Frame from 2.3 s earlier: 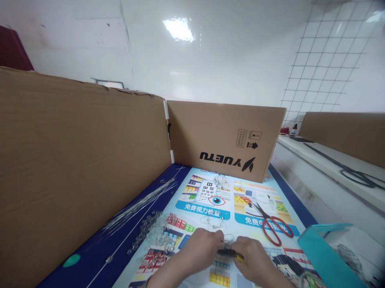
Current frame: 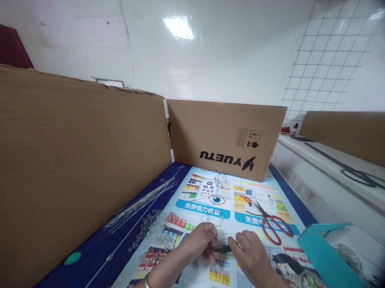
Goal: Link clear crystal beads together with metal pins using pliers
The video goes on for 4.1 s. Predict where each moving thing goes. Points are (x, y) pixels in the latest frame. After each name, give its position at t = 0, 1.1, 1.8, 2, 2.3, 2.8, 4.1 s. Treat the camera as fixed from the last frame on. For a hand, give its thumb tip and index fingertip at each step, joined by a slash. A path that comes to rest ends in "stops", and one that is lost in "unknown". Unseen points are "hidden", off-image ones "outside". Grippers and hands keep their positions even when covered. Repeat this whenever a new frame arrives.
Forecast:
yellow-handled pliers: (229, 249) (228, 250) (231, 253) (231, 254) (233, 255) (238, 244) (241, 233)
crystal bead on metal pin: (217, 239) (218, 240) hidden hidden hidden (218, 236) (211, 265)
left hand: (218, 230)/(219, 238) (220, 232)/(219, 241) (213, 241)/(217, 242) (214, 248)/(221, 245) (216, 252)/(222, 247) (215, 231)/(216, 232) (206, 267)/(209, 266)
right hand: (236, 245)/(229, 240) (235, 245)/(229, 242) (236, 256)/(230, 252) (240, 257)/(231, 255) (240, 260)/(232, 257) (240, 247)/(235, 239) (240, 237)/(242, 226)

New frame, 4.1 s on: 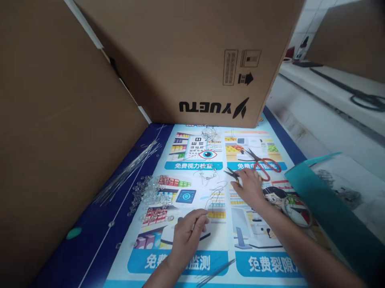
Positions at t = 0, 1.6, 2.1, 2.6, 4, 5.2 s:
yellow-handled pliers: (236, 177) (243, 189) (243, 189) (243, 189) (243, 189) (239, 166)
crystal bead on metal pin: (208, 211) (206, 214) (243, 149) (226, 161) (222, 170) (199, 153)
right hand: (235, 180)/(237, 170) (211, 212)/(207, 211) (252, 150)/(247, 148) (231, 158)/(229, 160) (226, 170)/(225, 173) (244, 171)/(242, 166)

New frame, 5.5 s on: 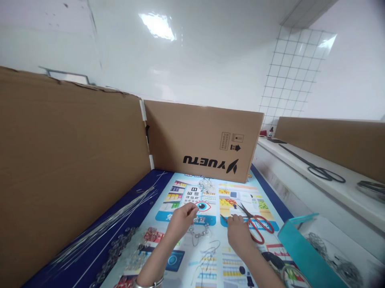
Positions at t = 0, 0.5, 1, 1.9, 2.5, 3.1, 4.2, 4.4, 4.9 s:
yellow-handled pliers: (229, 223) (223, 220) (219, 224) (217, 223) (220, 222) (217, 224) (219, 223) (218, 223) (215, 224)
crystal bead on metal pin: (198, 209) (203, 210) (206, 215) (204, 212) (207, 212) stops
left hand: (197, 209)/(198, 214) (202, 211)/(202, 217) (203, 215)/(206, 218) (202, 216)/(205, 214) (206, 214)/(206, 214) (204, 216)/(205, 216) (208, 213)/(210, 221) (208, 213)/(210, 223) (207, 212)/(207, 223)
right hand: (236, 227)/(231, 222) (225, 223)/(227, 227) (220, 228)/(222, 232) (219, 228)/(221, 231) (218, 226)/(224, 231) (217, 228)/(222, 234) (216, 223)/(219, 231) (216, 223)/(219, 231) (214, 225)/(217, 234)

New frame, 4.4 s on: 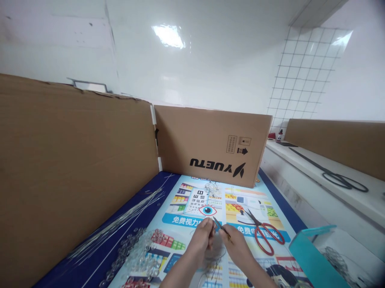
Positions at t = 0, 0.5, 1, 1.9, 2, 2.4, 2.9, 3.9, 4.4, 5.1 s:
crystal bead on metal pin: (213, 221) (212, 220) (213, 221) (211, 222) (211, 222) (212, 222) (213, 223) (212, 219) (209, 217) (196, 215)
left hand: (214, 219)/(216, 229) (212, 218)/(212, 229) (214, 219)/(216, 228) (213, 219)/(215, 229) (213, 219)/(215, 229) (213, 219)/(215, 230) (214, 220)/(217, 231) (212, 216)/(220, 228) (209, 213)/(214, 222) (194, 216)/(195, 220)

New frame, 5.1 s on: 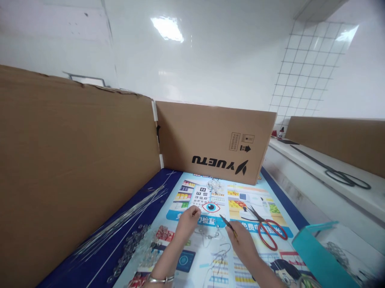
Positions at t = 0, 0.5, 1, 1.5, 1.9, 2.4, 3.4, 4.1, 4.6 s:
crystal bead on metal pin: (200, 212) (205, 216) (205, 217) (207, 218) (211, 220) (212, 222) stops
left hand: (199, 213)/(200, 217) (202, 217)/(205, 220) (202, 216)/(203, 221) (204, 219)/(205, 222) (207, 225)/(211, 222) (208, 224)/(211, 225) (210, 222)/(214, 225) stops

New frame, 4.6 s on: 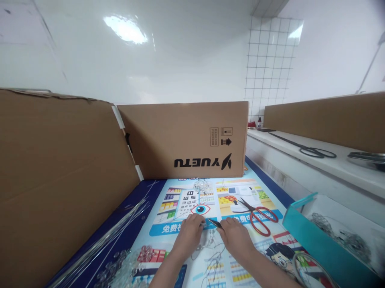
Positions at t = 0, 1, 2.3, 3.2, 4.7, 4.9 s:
yellow-handled pliers: (219, 225) (219, 224) (219, 224) (217, 228) (216, 233) (216, 232)
linked crystal bead chain: (206, 241) (205, 244) (207, 245) (205, 248) stops
left hand: (199, 227)/(206, 225) (204, 228)/(209, 228) (205, 218)/(208, 218) stops
right hand: (221, 227)/(223, 229) (220, 226)/(223, 229) (220, 226)/(222, 229) (219, 231)/(221, 232) (218, 236)/(220, 236) (218, 236)/(220, 236)

